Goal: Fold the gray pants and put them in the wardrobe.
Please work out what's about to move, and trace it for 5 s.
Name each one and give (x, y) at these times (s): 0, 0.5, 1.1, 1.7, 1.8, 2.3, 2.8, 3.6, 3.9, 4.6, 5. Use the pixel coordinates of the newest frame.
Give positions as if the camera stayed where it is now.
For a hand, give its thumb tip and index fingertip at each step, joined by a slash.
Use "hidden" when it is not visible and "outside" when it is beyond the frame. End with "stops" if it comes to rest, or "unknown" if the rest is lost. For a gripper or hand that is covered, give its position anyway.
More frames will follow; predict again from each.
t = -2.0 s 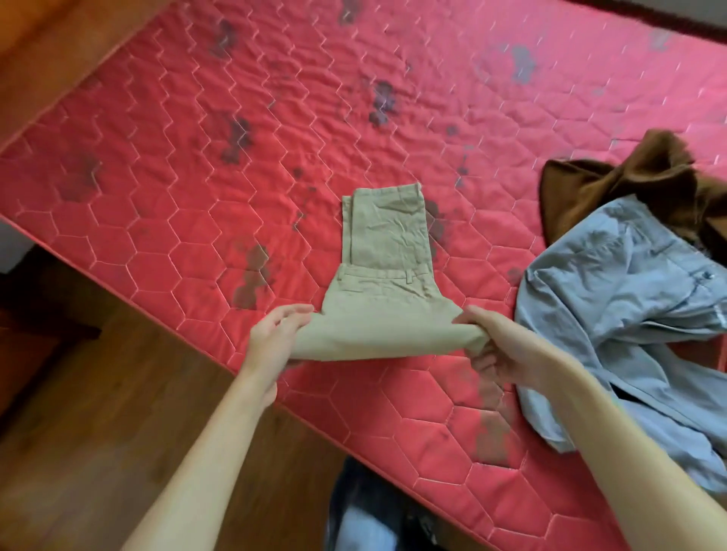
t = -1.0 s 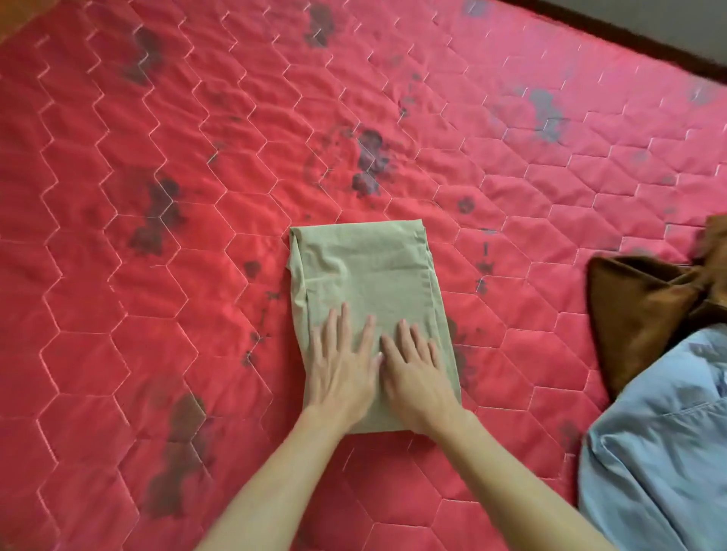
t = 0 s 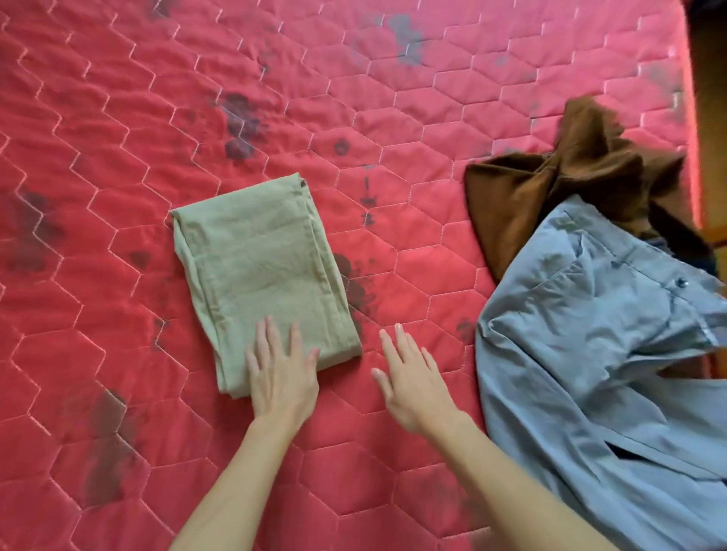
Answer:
gray pants: (596, 364) (596, 364) (556, 406) (550, 386) (549, 374) (570, 364) outside hidden hidden hidden hidden
left hand: (312, 351)/(290, 333) (512, 391)/(486, 364) (501, 476)/(506, 452) (553, 297)/(506, 269) (557, 276)/(510, 245) (575, 238)/(575, 237) outside unknown
right hand: (376, 365)/(384, 326) (585, 426)/(634, 395) (577, 537)/(574, 497) (721, 349)/outside (705, 332)/(722, 315) (693, 308)/(695, 293) outside unknown

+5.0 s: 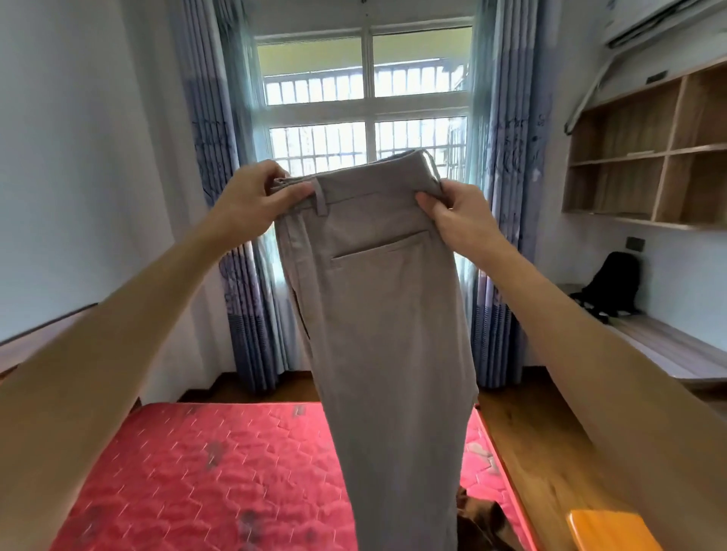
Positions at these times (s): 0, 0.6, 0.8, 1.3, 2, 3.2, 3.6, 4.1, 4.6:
gray pants: (386, 347) (370, 352) (353, 358) (355, 309) outside outside outside outside outside
left hand: (310, 186)/(291, 195) (319, 220)/(301, 216) (309, 222)/(290, 219) (303, 176)/(290, 170) outside outside outside outside outside
right hand: (419, 197)/(421, 210) (402, 233)/(411, 234) (390, 244)/(395, 245) (390, 207)/(397, 204) outside outside outside outside outside

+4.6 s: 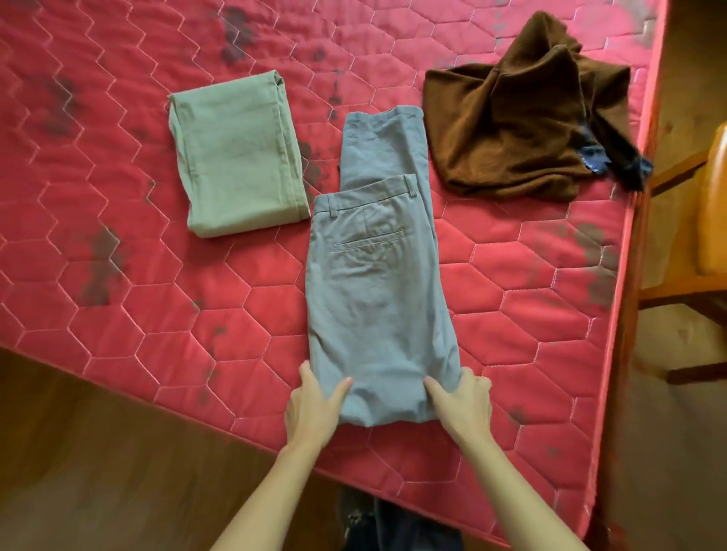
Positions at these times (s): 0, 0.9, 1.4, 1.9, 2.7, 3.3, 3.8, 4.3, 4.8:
gray pants: (381, 290) (363, 353) (376, 215) (380, 214) (380, 214) (377, 219) (372, 224) (373, 218) (396, 239)
left hand: (348, 380)/(312, 368) (286, 451)/(295, 430) (303, 179)/(309, 163) (369, 173)/(367, 152) (348, 216)/(332, 188) (339, 290)/(309, 243) (329, 302)/(320, 301) (301, 286)/(310, 290) (250, 292)/(268, 288)
right hand: (427, 380)/(452, 382) (434, 493)/(432, 437) (444, 185)/(451, 172) (401, 156)/(396, 144) (405, 209)/(427, 185) (395, 257)/(423, 269) (390, 255)/(401, 265) (396, 244)/(400, 252) (423, 259)/(429, 268)

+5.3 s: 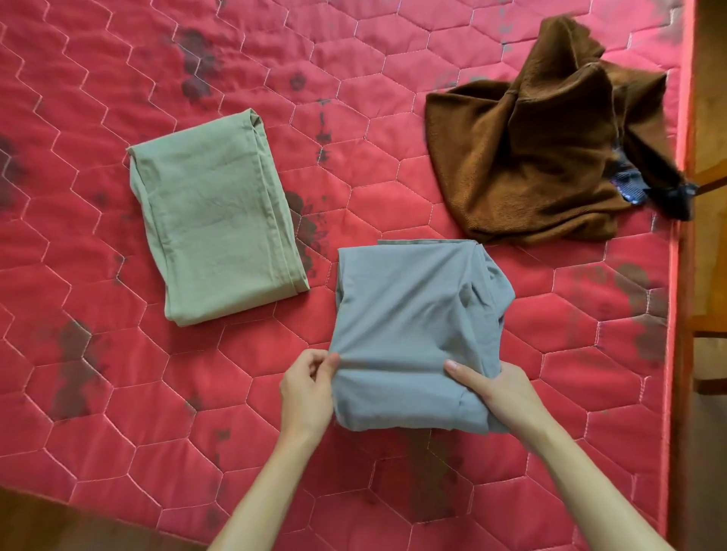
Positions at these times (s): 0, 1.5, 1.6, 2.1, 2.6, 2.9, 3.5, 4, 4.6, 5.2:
khaki pants: (217, 218) (217, 218) (217, 218) (217, 218) (217, 218) (217, 218) (235, 488) hidden hidden hidden
gray pants: (417, 335) (176, 180) (197, 194) (213, 228) (236, 288) (236, 290) (186, 351) hidden hidden hidden
left hand: (333, 355)/(338, 364) (142, 188)/(127, 219) (174, 214)/(154, 244) (190, 247)/(155, 260) (217, 312)/(160, 296) (232, 306)/(163, 310) (164, 387)/(181, 405) unknown
right hand: (446, 366)/(450, 371) (225, 191)/(271, 169) (246, 223)/(296, 208) (263, 281)/(271, 274) (277, 351)/(313, 340) (275, 345)/(314, 336) (246, 382)/(256, 383) unknown

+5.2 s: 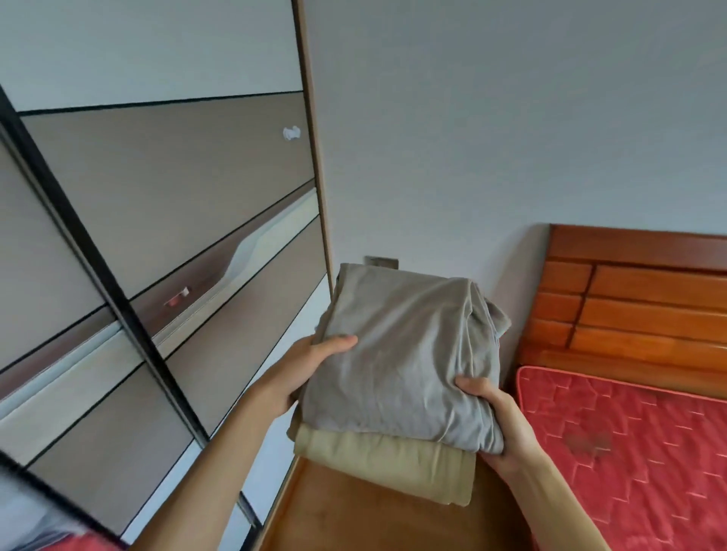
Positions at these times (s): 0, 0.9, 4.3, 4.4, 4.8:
khaki pants: (386, 464) (345, 243) hidden (334, 197) (320, 204)
gray pants: (403, 354) (351, 205) hidden (317, 178) (295, 186)
sliding wardrobe door: (204, 244) (238, 151) hidden (171, 171) (124, 192)
left hand: (356, 342)/(360, 346) (306, 178)/(312, 206) unknown
right hand: (456, 388)/(441, 373) (372, 209)/(367, 213) unknown

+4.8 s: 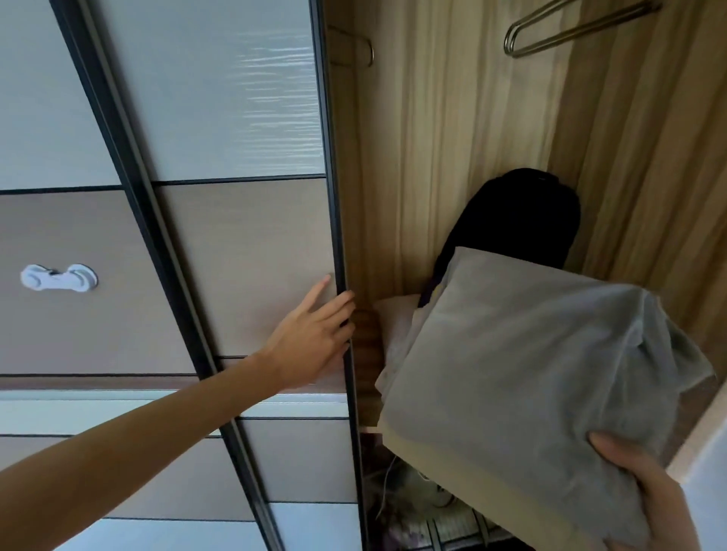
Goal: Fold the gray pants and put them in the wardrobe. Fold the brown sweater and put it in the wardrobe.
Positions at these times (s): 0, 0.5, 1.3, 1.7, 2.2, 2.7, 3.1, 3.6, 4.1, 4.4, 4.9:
khaki pants: (483, 494) (377, 410) (294, 346) (318, 374) (312, 390) (312, 390) (312, 390) (312, 390) hidden hidden hidden
gray pants: (540, 381) (425, 322) (321, 307) (327, 338) (322, 339) (322, 339) (322, 339) (322, 339) hidden hidden hidden
sliding wardrobe door: (256, 267) (192, 264) hidden hidden hidden hidden hidden hidden hidden hidden hidden
left hand: (343, 343)/(341, 323) (331, 297)/(352, 312) (272, 303)/(284, 303) (292, 339)/(282, 317) (308, 363)/(306, 346) (287, 361)/(269, 352) (247, 433)/(239, 422) outside outside unknown
right hand: (601, 439)/(565, 402) (459, 354)/(448, 327) (346, 309)/(340, 306) (344, 347)/(371, 329) (324, 348)/(323, 339) (311, 351)/(306, 343) (287, 400)/(284, 385) outside outside outside unknown

